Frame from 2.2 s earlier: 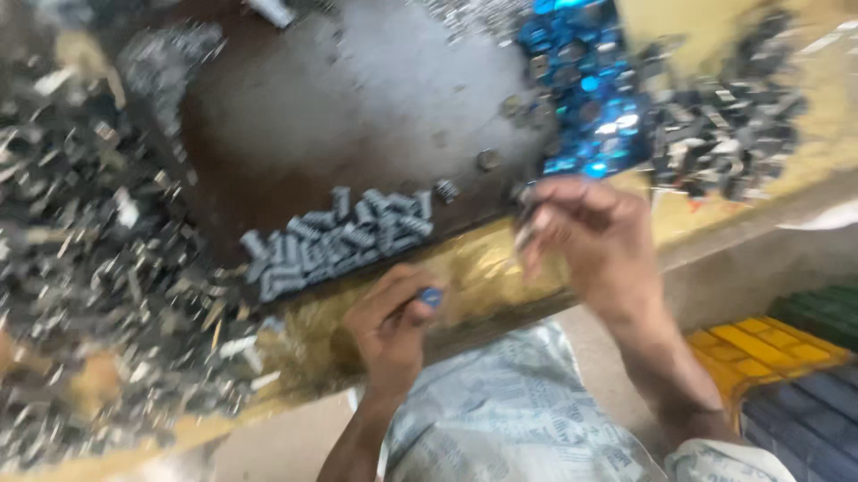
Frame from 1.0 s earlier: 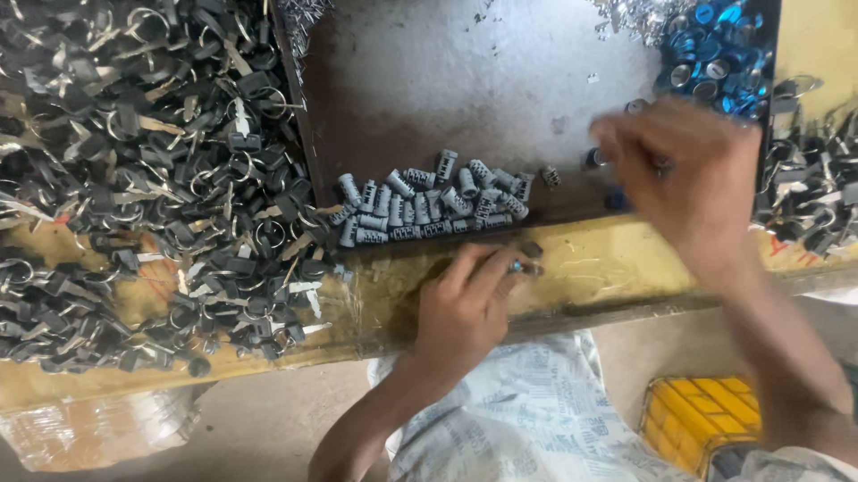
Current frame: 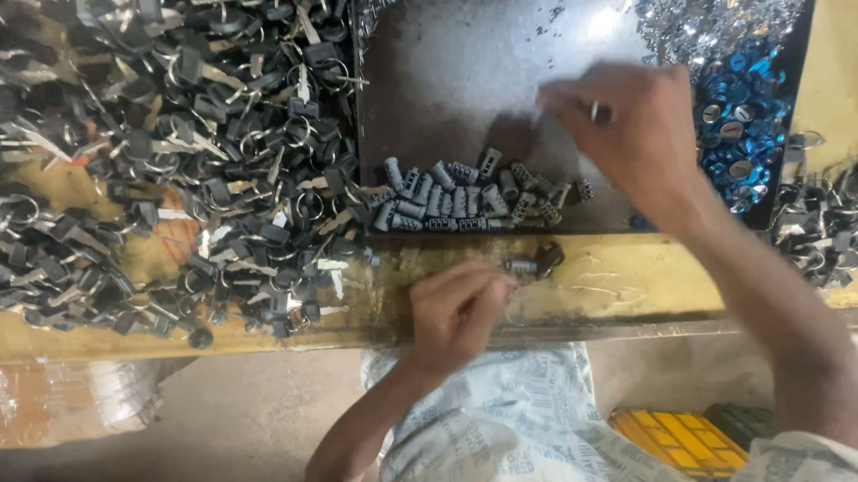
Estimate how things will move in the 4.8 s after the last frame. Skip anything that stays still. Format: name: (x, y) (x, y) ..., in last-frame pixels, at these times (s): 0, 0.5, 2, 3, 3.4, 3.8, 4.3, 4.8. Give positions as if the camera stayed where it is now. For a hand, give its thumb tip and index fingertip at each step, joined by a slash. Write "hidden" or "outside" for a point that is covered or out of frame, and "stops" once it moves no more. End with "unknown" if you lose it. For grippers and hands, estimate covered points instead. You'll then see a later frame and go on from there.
left hand: (503, 280)/(518, 282) (503, 274)/(505, 267) (477, 258)/(488, 245) (452, 250)/(458, 247) (445, 252)/(451, 252) (447, 245)/(454, 244) (505, 272)/(518, 266) (510, 282)/(525, 277)
right hand: (548, 109)/(544, 107) (544, 74)/(542, 80) (500, 255)/(516, 219) (505, 55)/(491, 42) (464, 45)/(448, 44) (492, 130)/(498, 123) (524, 275)/(537, 270) (528, 286)/(547, 282)

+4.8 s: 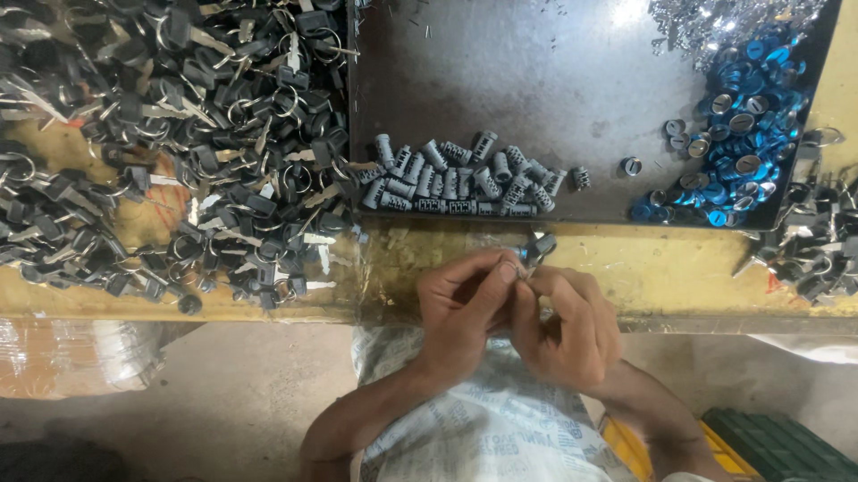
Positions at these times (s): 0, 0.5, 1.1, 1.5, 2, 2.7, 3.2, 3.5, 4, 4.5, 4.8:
left hand: (504, 271)/(520, 267) (505, 270)/(521, 265) (481, 249)/(496, 247) (495, 246)/(506, 249) (493, 252)/(506, 256) (509, 271)/(525, 277) (504, 273)/(517, 273) (488, 272)/(503, 268) (472, 258)/(480, 263) (454, 252)/(464, 255) (465, 253)/(475, 265)
right hand: (522, 277)/(541, 273) (528, 270)/(542, 270) (570, 201)/(579, 208) (545, 62)/(544, 73) (515, 264)/(531, 256) (526, 272)/(545, 278) (514, 277)/(522, 263) (499, 282)/(503, 261) (531, 198)/(527, 179) outside (542, 154)/(511, 149)

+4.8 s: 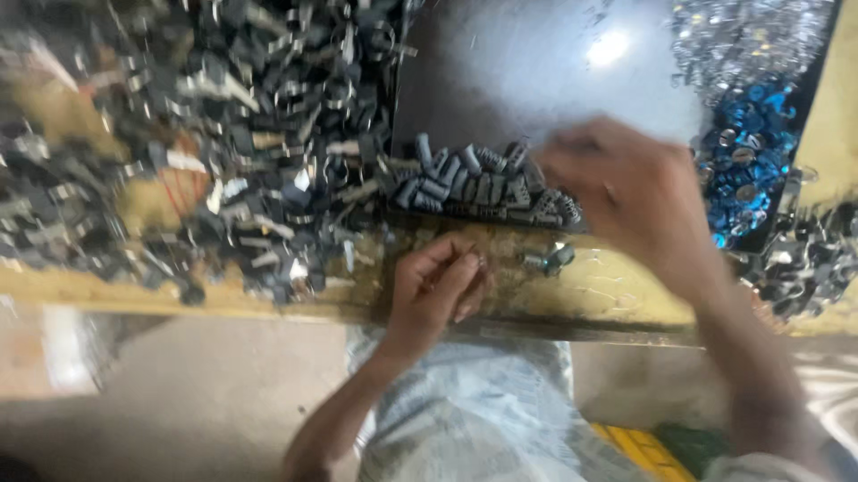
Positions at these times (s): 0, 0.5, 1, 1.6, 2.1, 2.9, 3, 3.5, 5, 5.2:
black-headed keys on a ring: (559, 256) (559, 256) (559, 256) (559, 256) (559, 256) (559, 256) (559, 256) (559, 256) (525, 268) (573, 264)
grey lock cylinder with blue cap: (535, 261) (535, 261) (535, 261) (535, 261) (535, 261) (535, 261) (535, 261) (535, 261) (505, 254) (547, 260)
grey slotted lock cylinder: hidden (537, 276) (526, 283) (525, 284) hidden hidden hidden (518, 275) (470, 270) (474, 276)
blue metal cap: hidden hidden hidden hidden hidden hidden hidden (525, 270) (477, 265) (482, 271)
left hand: (475, 261)/(484, 273) (515, 277)/(520, 282) (509, 285)/(505, 291) (524, 283)/(517, 277) (499, 274)/(497, 267) (502, 248)/(501, 242) (501, 252)/(502, 244) (512, 279)/(511, 270) (480, 271)/(487, 258) (486, 279)/(490, 264)
right hand: (559, 172)/(531, 164) (545, 282)/(546, 256) (547, 288)/(541, 265) (521, 302)/(532, 284) (644, 172)/(642, 175) (604, 187)/(603, 179) (588, 214)/(586, 205) (529, 279)/(538, 265) (550, 299)/(536, 261) (588, 270)/(581, 250)

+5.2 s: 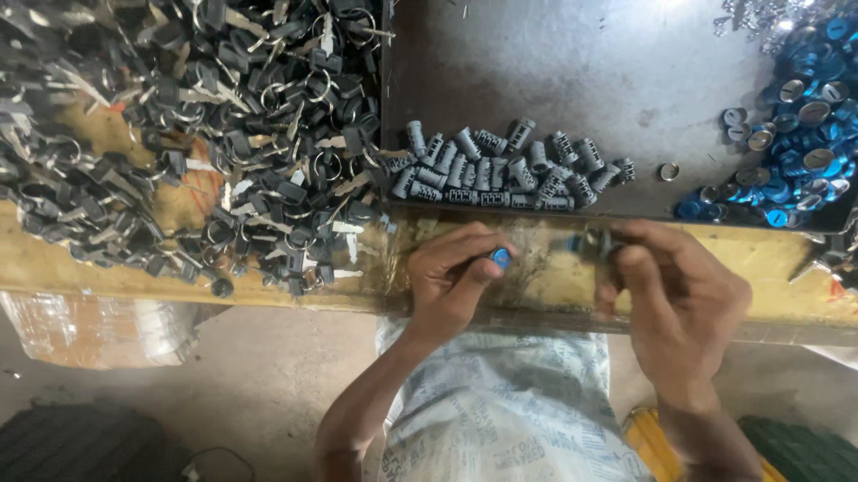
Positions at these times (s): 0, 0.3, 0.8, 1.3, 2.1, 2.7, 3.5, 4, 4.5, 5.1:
black-headed keys on a ring: (599, 248) (549, 218) (530, 262) (539, 254) hidden hidden hidden hidden hidden hidden
grey lock cylinder with blue cap: (568, 244) (553, 194) hidden hidden hidden hidden hidden hidden hidden hidden
grey slotted lock cylinder: (492, 262) (500, 263) (504, 275) hidden hidden hidden hidden hidden hidden hidden
left hand: (502, 266)/(512, 249) (501, 274)/(510, 250) (503, 273)/(513, 259) (525, 275)/(533, 275) (529, 262)/(536, 261) (529, 243)/(523, 263) (518, 239)/(534, 250) (516, 259)/(524, 257) (528, 254)/(536, 261) (527, 270)/(533, 271)
right hand: (625, 252)/(617, 230) (548, 246)/(554, 232) (529, 281)/(549, 272) (555, 273)/(554, 251) (707, 59)/(687, 55) (706, 106)/(714, 98) (617, 138)/(611, 147) (556, 241)/(547, 226) (655, 21)/(641, 18) (578, 281)/(570, 271)

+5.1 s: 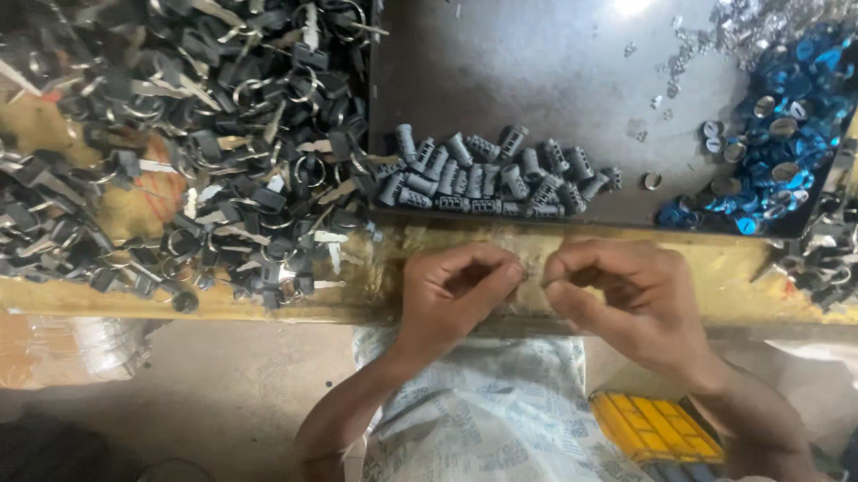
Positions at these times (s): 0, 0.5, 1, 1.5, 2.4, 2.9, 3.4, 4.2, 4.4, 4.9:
grey slotted lock cylinder: (512, 142) (512, 142) (512, 142) (512, 142) (512, 142) (512, 142) (512, 142) (512, 142) (512, 142) (535, 208)
left hand: (509, 274)/(516, 276) (523, 278)/(525, 283) (521, 274)/(517, 277) (498, 255)/(503, 259) (508, 262)/(524, 266) (522, 280)/(540, 276) (518, 279)/(533, 285) (516, 263)/(527, 261) (498, 263)/(510, 265) (489, 252)/(498, 255)
right hand: (560, 286)/(552, 276) (548, 285)/(538, 280) (540, 277)/(535, 269) (550, 95)/(547, 78) (538, 269)/(549, 268) (543, 287)/(565, 292) (545, 281)/(562, 289) (542, 268)/(553, 250) (524, 272)/(529, 254) (535, 122)/(520, 97)

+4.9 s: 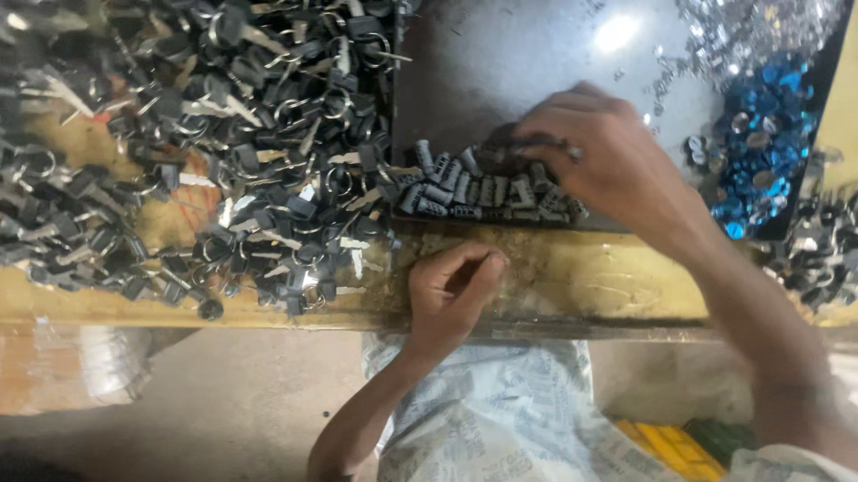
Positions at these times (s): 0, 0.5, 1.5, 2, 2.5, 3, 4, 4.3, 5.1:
grey slotted lock cylinder: (539, 218) (560, 276) (528, 282) (527, 283) (504, 267) (511, 266) (517, 280) (520, 301) (539, 301)
blue metal cap: (643, 192) (643, 192) (643, 192) (643, 192) (623, 155) (603, 119) (544, 271) (538, 295) (559, 297)
left hand: (494, 265)/(502, 267) (508, 270)/(517, 287) (508, 282)/(506, 294) (530, 298)/(517, 279) (506, 271)/(506, 261) (510, 270)/(514, 259) (501, 282)/(506, 267) (502, 303)/(502, 289) (535, 311)/(539, 300)
right hand: (534, 144)/(520, 121) (568, 266)/(567, 250) (527, 287)/(534, 271) (518, 289)/(537, 272) (647, 192)/(656, 179) (636, 139)/(618, 124) (560, 280)/(557, 267) (527, 310)/(538, 286) (582, 326)/(586, 304)

